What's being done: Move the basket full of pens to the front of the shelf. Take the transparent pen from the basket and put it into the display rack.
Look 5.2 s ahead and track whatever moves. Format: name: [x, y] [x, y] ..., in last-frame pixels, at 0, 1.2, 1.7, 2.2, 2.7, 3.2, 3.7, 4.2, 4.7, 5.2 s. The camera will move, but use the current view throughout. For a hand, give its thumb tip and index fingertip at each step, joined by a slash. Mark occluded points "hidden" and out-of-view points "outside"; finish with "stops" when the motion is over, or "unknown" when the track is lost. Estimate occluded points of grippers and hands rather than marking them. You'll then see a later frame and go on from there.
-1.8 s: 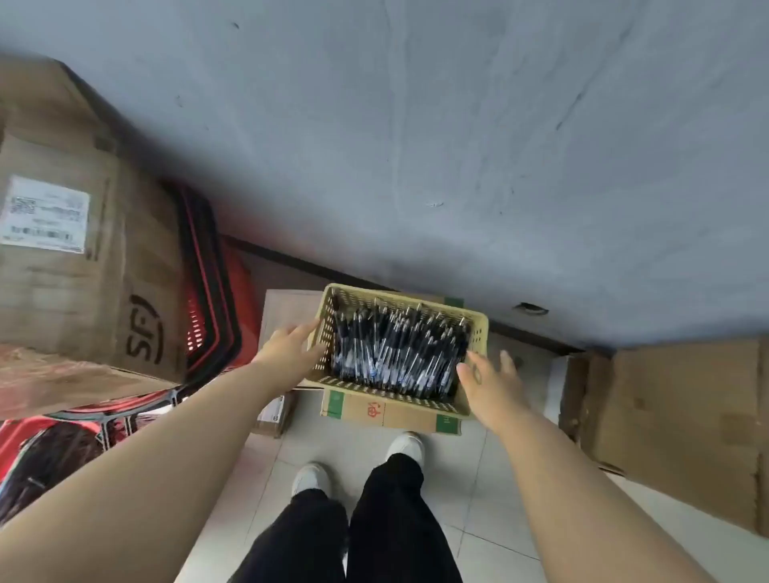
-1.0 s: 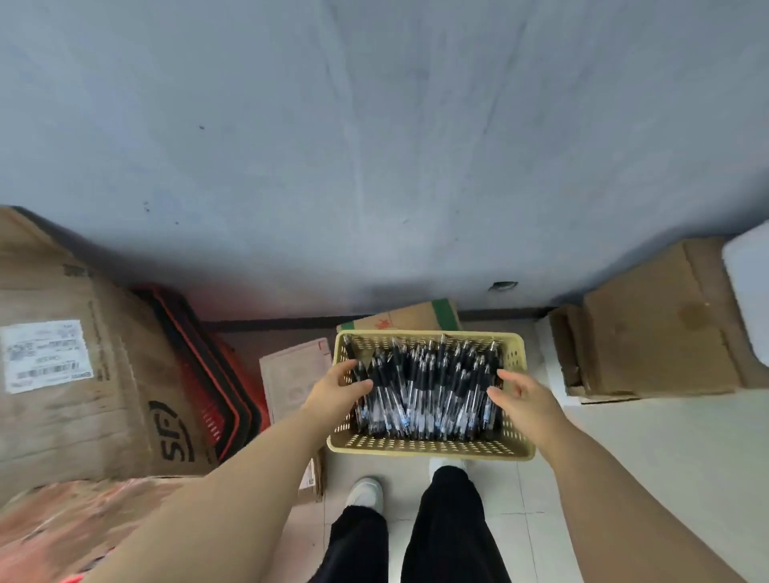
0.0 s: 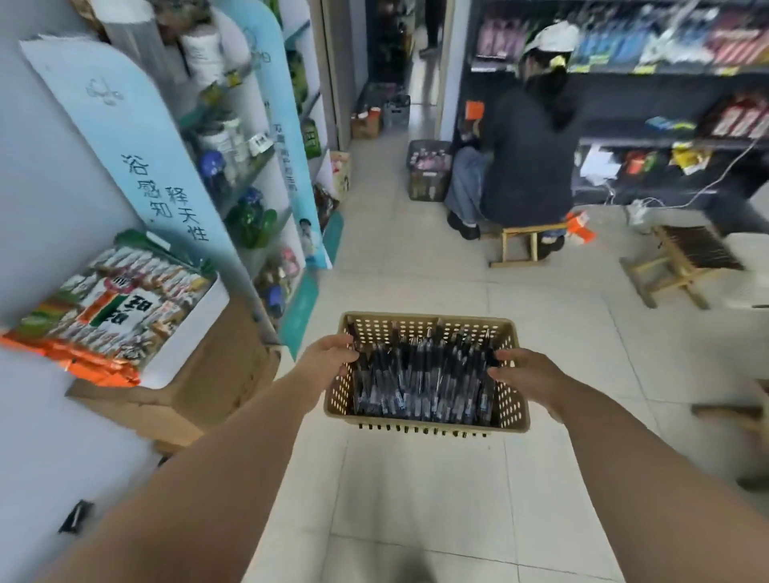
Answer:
yellow plastic basket of pens: [425, 374] [733, 200] outside outside outside outside outside outside outside outside
left hand: [354, 358]/[354, 344] [690, 176]/[701, 168] [753, 151]/[763, 143] outside outside outside outside outside outside outside
right hand: [487, 373]/[492, 356] outside outside outside outside outside outside outside outside outside

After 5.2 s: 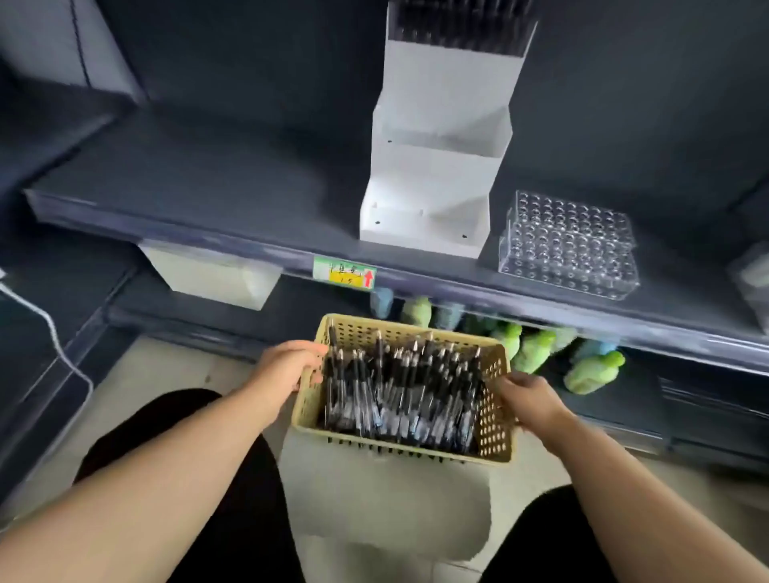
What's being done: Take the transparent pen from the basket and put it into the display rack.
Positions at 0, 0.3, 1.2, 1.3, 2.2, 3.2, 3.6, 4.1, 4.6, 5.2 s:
yellow plastic basket of pens: [405, 391] [391, 395] [396, 413] stops
transparent pen with black grip: hidden hidden hidden hidden hidden [456, 371] [469, 371] [505, 323] [670, 206] [642, 222]
transparent pen with black grip: hidden hidden hidden hidden hidden hidden hidden [432, 356] [593, 200] [649, 177]
left hand: [307, 373]/[328, 356] [291, 373]/[316, 354] [336, 394]/[337, 386] [334, 398]/[338, 393] [370, 390]/[387, 374] [382, 383]/[414, 370] [383, 411]/[408, 411] [414, 357]/[423, 348] [591, 220]/[592, 205] [643, 196]/[652, 179]
right hand: [487, 380]/[491, 397] [483, 390]/[486, 407] [469, 417]/[473, 428] [468, 418]/[468, 426] [458, 419]/[434, 390] [466, 391]/[467, 389] [453, 395]/[453, 392] [487, 333]/[486, 339] [657, 205]/[649, 214] [637, 224]/[633, 223]

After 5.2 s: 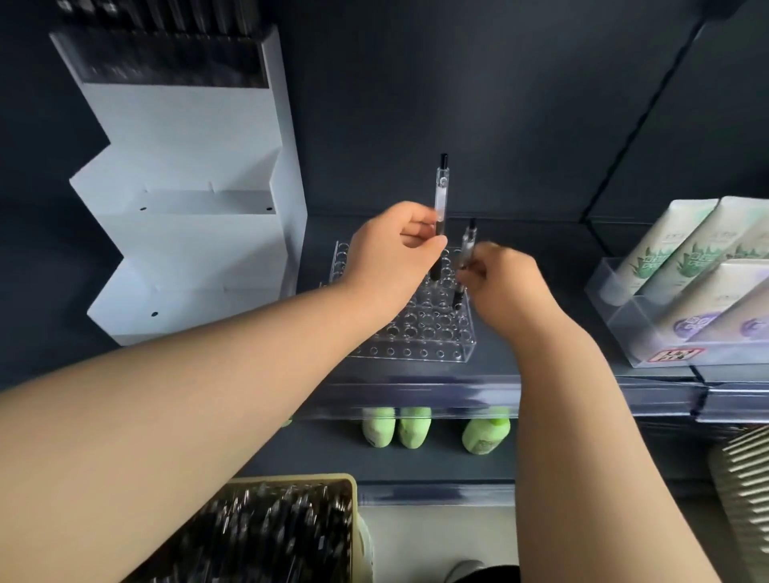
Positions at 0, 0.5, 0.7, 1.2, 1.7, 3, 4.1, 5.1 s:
transparent pen with black grip: [440, 216] [453, 238] [473, 250] [470, 272] stops
left hand: [444, 238]/[444, 218] [458, 258]/[459, 239] [474, 271]/[476, 252] [469, 296]/[469, 285] [444, 308]/[440, 287] [253, 486]/[274, 449] [302, 559]/[335, 545] [336, 410]/[340, 382]
right hand: [463, 266]/[461, 263] [461, 278]/[462, 267] [491, 275]/[487, 253] [504, 290]/[488, 276] [482, 315]/[473, 300] [349, 488]/[341, 478] [352, 545]/[342, 522] [445, 310]/[440, 312]

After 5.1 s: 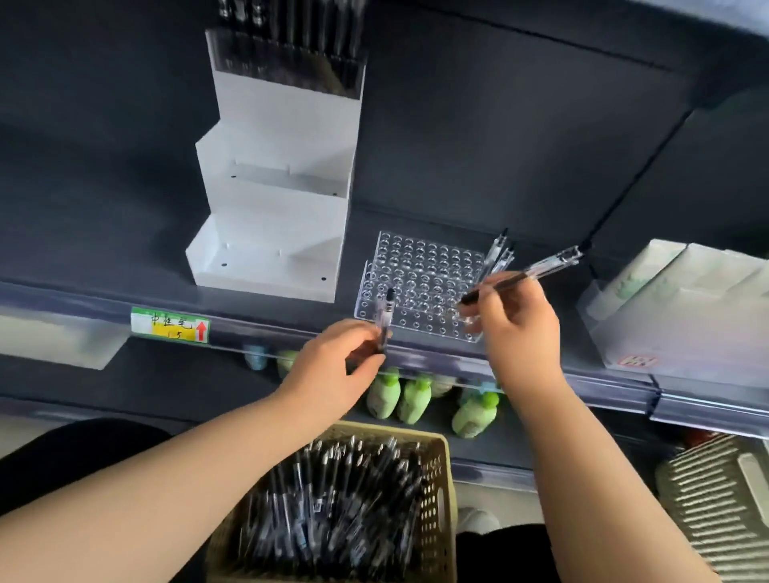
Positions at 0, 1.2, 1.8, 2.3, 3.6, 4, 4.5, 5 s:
transparent pen with black grip: [523, 275] [486, 284] hidden hidden hidden hidden hidden hidden
transparent pen with black grip: [384, 325] [481, 248] [501, 264] [493, 286] [491, 297] hidden hidden hidden
left hand: [380, 355]/[384, 335] [475, 285]/[482, 265] [491, 299]/[496, 284] [487, 316]/[484, 306] [433, 328]/[443, 314] [305, 444]/[321, 426] [267, 490]/[303, 478] [292, 457]/[297, 452]
right hand: [479, 288]/[477, 287] [473, 297]/[483, 304] [508, 311]/[502, 305] [501, 312]/[495, 305] [488, 342]/[486, 345] [415, 444]/[412, 434] [368, 503]/[336, 480] [312, 495]/[297, 481]

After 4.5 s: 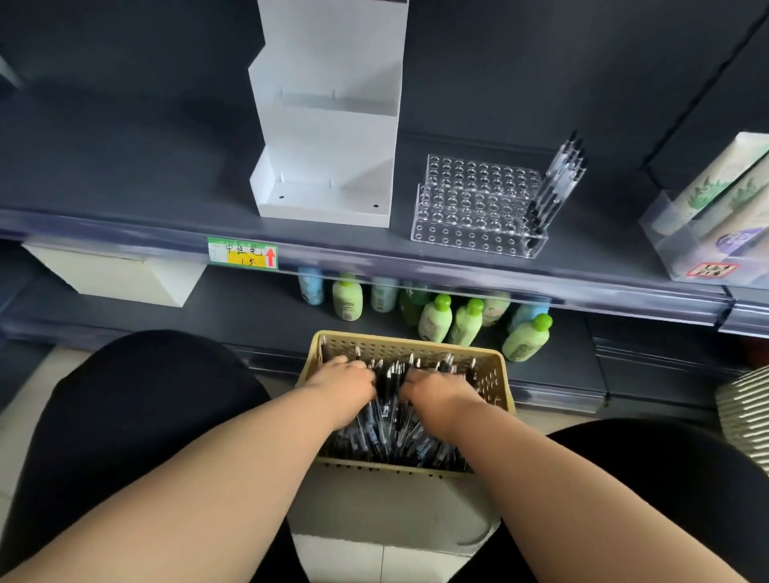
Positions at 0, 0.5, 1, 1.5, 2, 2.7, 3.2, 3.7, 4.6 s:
transparent pen with black grip: hidden hidden [378, 376] [502, 238] [607, 64] [558, 141] [539, 169] hidden hidden
transparent pen with black grip: hidden hidden hidden [399, 262] [520, 118] [533, 132] [532, 136] [543, 151] [542, 173]
left hand: [342, 395]/[371, 388] [360, 370]/[363, 367] [347, 349]/[360, 342] [401, 284]/[397, 274] [526, 132]/[526, 120] [533, 147]/[538, 128] [532, 149]/[538, 133] [539, 159]/[547, 140] [536, 192]/[531, 180]
right hand: [432, 406]/[401, 389] [381, 401]/[366, 391] [393, 374]/[382, 357] [489, 241]/[507, 228] [612, 59]/[619, 43] [555, 110]/[556, 107] [549, 134]/[542, 142] [549, 133]/[553, 142] [575, 91]/[554, 98]

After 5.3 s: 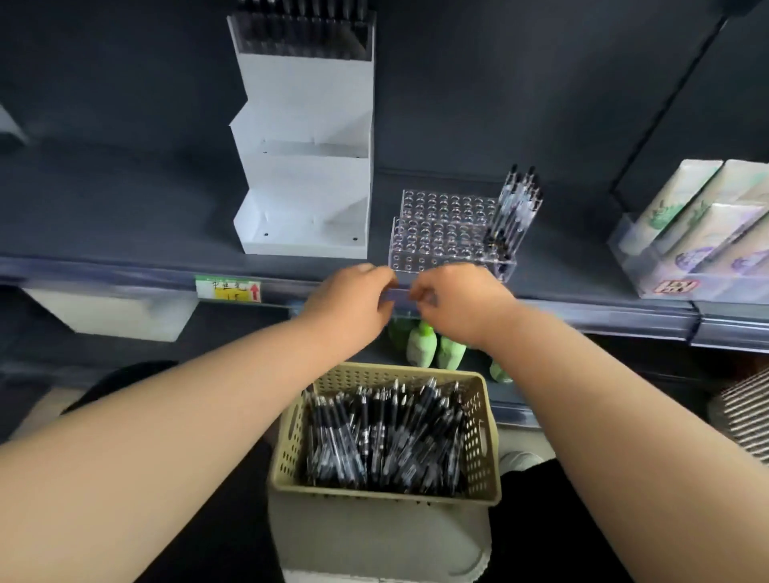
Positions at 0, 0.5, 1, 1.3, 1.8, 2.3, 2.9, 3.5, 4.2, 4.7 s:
transparent pen with black grip: hidden hidden hidden hidden [411, 394] [442, 346] [468, 289] [508, 172] [498, 209] [501, 210]
transparent pen with black grip: hidden hidden hidden hidden hidden [393, 377] [384, 300] [462, 165] [453, 174] [472, 184]
left hand: [390, 299]/[394, 280] [325, 418]/[345, 411] [382, 397]/[392, 392] [390, 399]/[406, 389] [381, 416]/[388, 416] [341, 369]/[361, 353] [385, 330]/[385, 321] [469, 197]/[468, 185] [458, 206]/[459, 192] [475, 214]/[476, 202]
right hand: [422, 298]/[406, 298] [414, 438]/[405, 435] [415, 418]/[406, 398] [426, 415]/[418, 398] [436, 401]/[423, 385] [431, 360]/[436, 365] [467, 278]/[474, 278] [522, 138]/[523, 133] [516, 174]/[514, 182] [517, 175]/[514, 180]

